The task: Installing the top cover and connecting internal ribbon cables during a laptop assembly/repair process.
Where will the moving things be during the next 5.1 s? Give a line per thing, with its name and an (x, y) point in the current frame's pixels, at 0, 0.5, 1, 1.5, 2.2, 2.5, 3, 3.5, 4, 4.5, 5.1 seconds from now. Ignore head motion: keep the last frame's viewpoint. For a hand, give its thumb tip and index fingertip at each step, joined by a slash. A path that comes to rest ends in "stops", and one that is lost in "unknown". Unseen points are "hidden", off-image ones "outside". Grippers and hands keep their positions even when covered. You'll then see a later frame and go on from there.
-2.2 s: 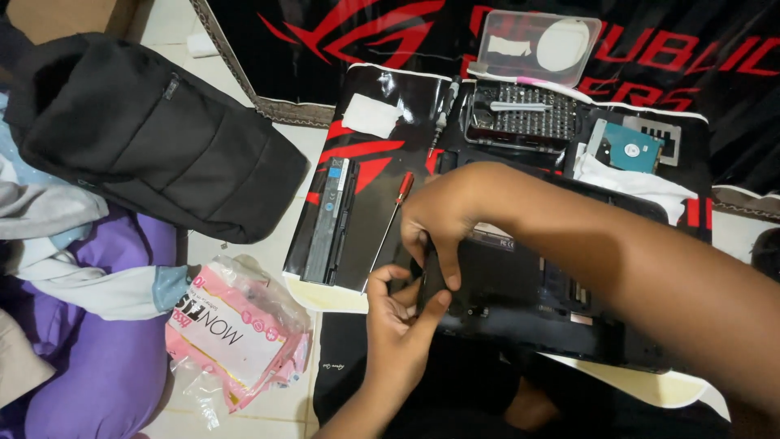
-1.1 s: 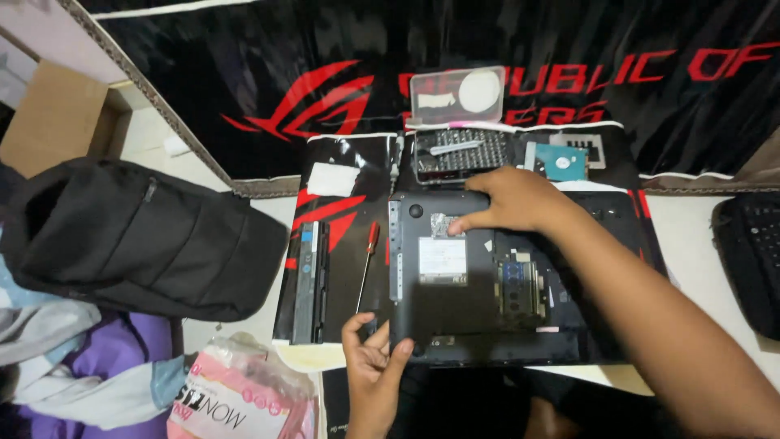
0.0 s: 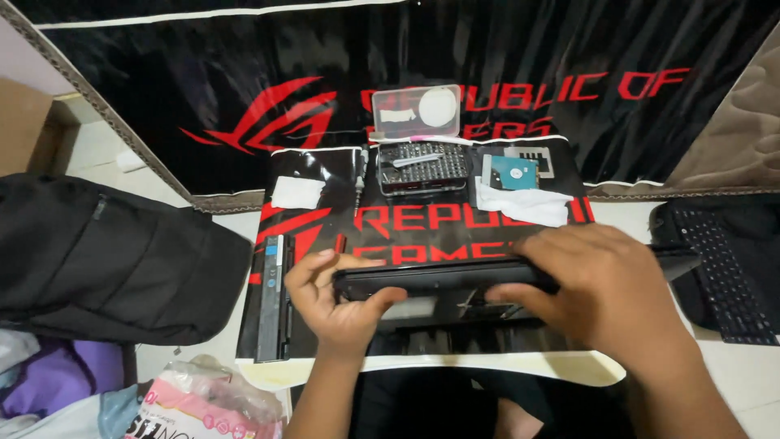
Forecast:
maroon and black laptop: (500, 287) (497, 295) (494, 292) (500, 305) (499, 311) (496, 308) (502, 322) (493, 327) (482, 313) (481, 315) (471, 294)
left hand: (405, 298)/(326, 258) (396, 292)/(328, 260) (422, 314)/(390, 262) (429, 315)/(402, 285) (423, 339)/(420, 320) (426, 332)/(420, 300) (441, 344)/(439, 294) (445, 348)/(453, 324) (453, 397)/(457, 382) (448, 403)/(468, 390) (439, 367)/(444, 354)
right hand: (495, 308)/(518, 259) (499, 299)/(517, 265) (656, 277)/(639, 246) (658, 290)/(684, 259) (649, 328)/(705, 296) (644, 333)/(667, 292) (659, 361)/(673, 325) (624, 323)/(612, 289) (594, 252)/(584, 240) (594, 248)/(591, 233) (573, 259)/(571, 244)

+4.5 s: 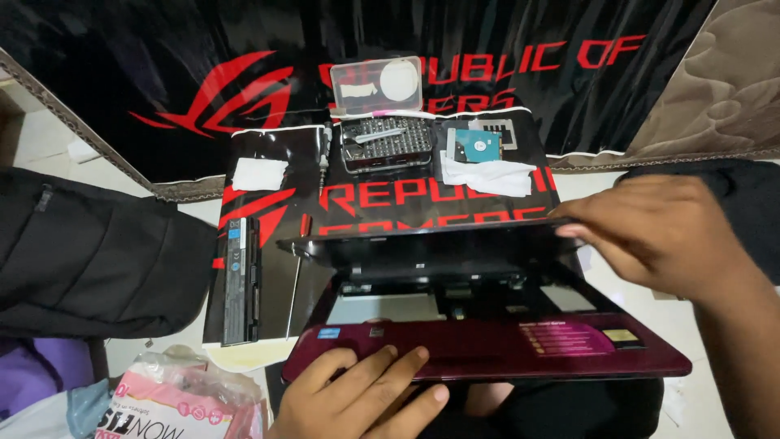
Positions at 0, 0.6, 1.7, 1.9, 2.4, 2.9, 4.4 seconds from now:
maroon and black laptop: (457, 299) (446, 277) (433, 229) (429, 229) (426, 223) stops
left hand: (421, 394)/(441, 381) (414, 354)/(419, 342) (463, 338)/(460, 331) (500, 388)/(541, 361) (507, 387)/(547, 369) (502, 370)/(516, 354) (442, 358)/(445, 325)
right hand: (570, 229)/(568, 214) (548, 240)/(547, 225) (514, 125)/(518, 79) (541, 179)/(560, 151) (518, 266)/(518, 251) (497, 261)/(483, 249) (497, 254)/(484, 254)

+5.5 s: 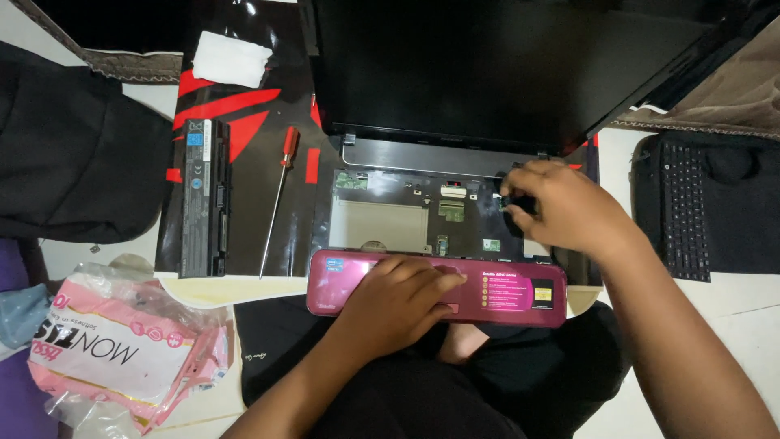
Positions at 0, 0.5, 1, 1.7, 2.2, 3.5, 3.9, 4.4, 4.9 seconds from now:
right hand: (515, 213)/(510, 187) (520, 215)/(510, 190) (527, 216)/(511, 200) (529, 213)/(509, 205) (524, 214)/(507, 203) (516, 206)/(507, 201) (517, 204)/(507, 200) (523, 199)/(507, 203) (521, 199)/(510, 201)

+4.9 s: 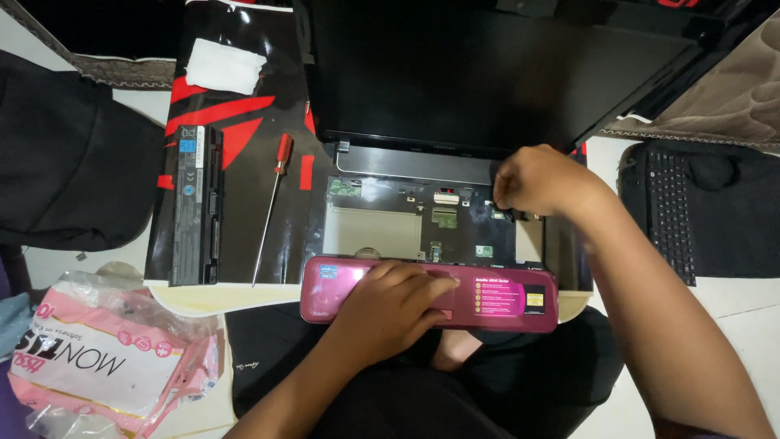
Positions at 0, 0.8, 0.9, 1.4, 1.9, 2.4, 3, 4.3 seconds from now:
left hand: (443, 315)/(451, 280) (445, 315)/(450, 280) (444, 315)/(451, 280) (447, 316)/(451, 281) (445, 315)/(451, 280) (443, 313)/(451, 278) (448, 334)/(457, 280) (450, 332)/(457, 283)
right hand: (512, 200)/(500, 202) (505, 207)/(499, 196) (506, 208)/(500, 195) (507, 209)/(501, 195) (510, 204)/(503, 201) (512, 216)/(505, 205) (511, 217)/(507, 206) (517, 221)/(510, 210)

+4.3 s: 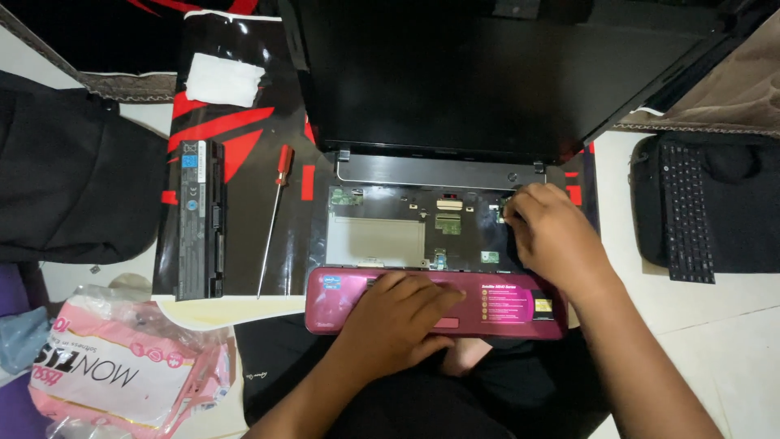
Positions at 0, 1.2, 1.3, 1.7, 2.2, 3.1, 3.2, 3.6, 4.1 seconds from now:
right hand: (521, 227)/(513, 215) (520, 226)/(513, 212) (516, 222)/(514, 212) (519, 221)/(514, 214) (518, 222)/(514, 209) (521, 219)/(516, 210) (523, 220)/(520, 210) (560, 238)/(566, 226) (552, 238)/(559, 226)

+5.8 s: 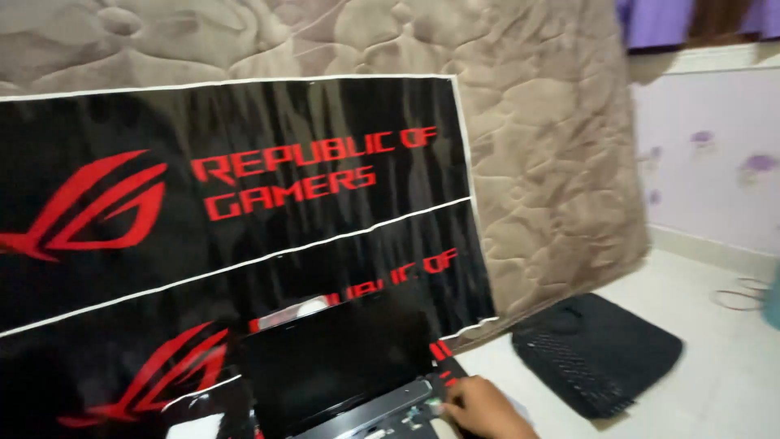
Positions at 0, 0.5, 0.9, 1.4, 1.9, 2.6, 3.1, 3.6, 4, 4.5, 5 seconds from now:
right hand: (446, 411)/(453, 413) (481, 428)/(478, 426) outside/(472, 437) outside/(474, 433) outside outside outside outside outside/(460, 434) outside outside

